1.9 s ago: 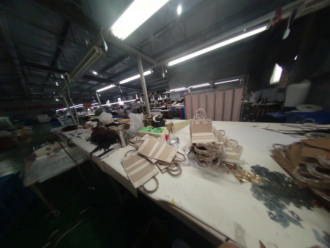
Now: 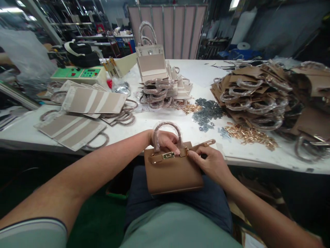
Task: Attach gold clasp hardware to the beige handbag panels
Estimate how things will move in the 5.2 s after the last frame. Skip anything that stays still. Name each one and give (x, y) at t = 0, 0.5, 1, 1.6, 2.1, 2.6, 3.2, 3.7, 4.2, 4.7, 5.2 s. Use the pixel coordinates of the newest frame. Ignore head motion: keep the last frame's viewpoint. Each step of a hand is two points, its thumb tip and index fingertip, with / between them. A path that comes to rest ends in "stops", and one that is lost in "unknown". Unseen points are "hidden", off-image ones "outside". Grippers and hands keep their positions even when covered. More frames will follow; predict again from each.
brown and beige handbag panel: (173, 169) (180, 162) (179, 157) (178, 158) (178, 155) (179, 155) (180, 155) (180, 155) (180, 153) (188, 151) (200, 166)
tape-wrapped hand tool: hidden (207, 170) (213, 166) (193, 131) (179, 129) (175, 131) (175, 130) (174, 131) (197, 126) hidden hidden
left hand: (181, 157)/(183, 157) (168, 141)/(166, 135) (170, 145)/(172, 138) (171, 144)/(170, 143) (171, 143)/(170, 142) (170, 142)/(170, 141) (170, 142)/(171, 141) (170, 143)/(170, 141) (169, 138)/(170, 139) (169, 145)/(172, 144) unknown
right hand: (189, 152)/(196, 161) (195, 144)/(200, 154) (191, 142)/(196, 151) (194, 105)/(197, 116) (176, 108)/(180, 117) (170, 110)/(173, 118) (169, 110)/(173, 118) (168, 111)/(172, 119) (198, 104)/(200, 115) (175, 167)/(180, 150) (216, 162)/(216, 127)

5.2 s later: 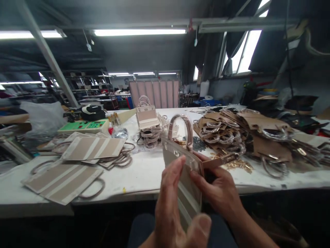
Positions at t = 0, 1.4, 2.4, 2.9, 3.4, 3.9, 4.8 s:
brown and beige handbag panel: (185, 178) (199, 192) (197, 194) (201, 193) (205, 190) (204, 188) (206, 190)
tape-wrapped hand tool: hidden hidden hidden (185, 167) (185, 176) (178, 172) (180, 176)
dark metal clasp washer: hidden hidden (183, 171) (182, 187) (182, 187) (182, 188) (182, 190)
left hand: (202, 212)/(177, 164) (178, 192)/(180, 192) (180, 189)/(183, 193) (182, 185)/(182, 192) (182, 186)/(181, 192) (182, 186)/(181, 192) (180, 187)/(181, 195)
right hand: (190, 173)/(189, 155) (182, 162)/(184, 165) (182, 174)/(180, 172) (190, 156)/(191, 160) (191, 162)/(196, 173) (171, 167)/(179, 178) (177, 169)/(184, 180)

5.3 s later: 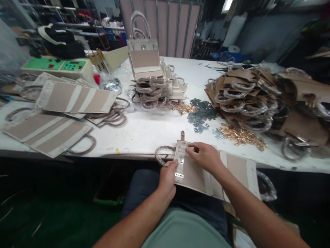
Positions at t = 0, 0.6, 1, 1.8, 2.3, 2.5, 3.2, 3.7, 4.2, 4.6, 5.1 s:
brown and beige handbag panel: (217, 174) (218, 174) (215, 172) (210, 167) (206, 168) (206, 168) (207, 174) (207, 173) (209, 171) stops
tape-wrapped hand tool: (199, 157) (214, 163) (213, 163) (210, 158) (221, 129) (221, 131) (205, 159) (202, 152) (198, 144) (195, 137) (187, 132)
small silver backing plate: hidden hidden hidden hidden hidden (216, 131) (181, 144) (181, 144) (183, 144) (184, 146) (183, 147)
left hand: (181, 159)/(179, 164) (179, 162)/(182, 147) (180, 160)/(182, 145) (179, 156)/(182, 143) (178, 155)/(181, 143) (177, 153)/(180, 144) (180, 156)/(181, 144) (178, 147)/(178, 138) (183, 144)/(179, 146) stops
right hand: (188, 149)/(188, 148) (187, 148)/(186, 149) (187, 151)/(186, 147) (185, 151)/(183, 146) (214, 131)/(213, 129) (216, 133)/(214, 133) (184, 146)/(182, 147) (185, 146)/(185, 144) (186, 144)/(187, 145) (208, 118)/(208, 130) (177, 126)/(182, 135)

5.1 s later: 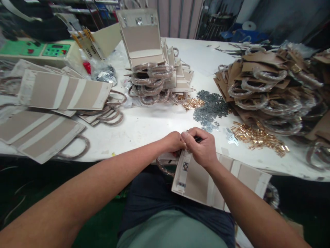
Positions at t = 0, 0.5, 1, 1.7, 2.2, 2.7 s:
brown and beige handbag panel: (219, 180) (216, 185) (214, 184) (215, 180) (218, 181) (222, 187)
tape-wrapped hand tool: (196, 140) (185, 139) (189, 142) (192, 146) (196, 146) hidden
left hand: (188, 147)/(184, 148) (186, 146)/(186, 146) (188, 148)/(184, 149) (188, 146)/(185, 149) (188, 146)/(184, 149) (193, 152)/(186, 153)
right hand: (183, 132)/(190, 143) (173, 128)/(183, 142) (179, 132)/(189, 146) (194, 132)/(203, 147) (192, 136)/(198, 150) (203, 206)/(196, 180)

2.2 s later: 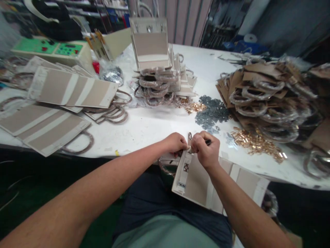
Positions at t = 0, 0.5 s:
brown and beige handbag panel: (219, 183) (223, 188)
left hand: (191, 148)/(187, 150) (195, 153)/(189, 154)
right hand: (197, 136)/(202, 150) (203, 207)/(198, 180)

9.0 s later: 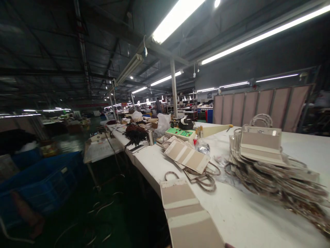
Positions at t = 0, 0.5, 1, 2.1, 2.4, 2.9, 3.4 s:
brown and beige handbag panel: hidden (193, 237) (191, 219) outside outside outside outside

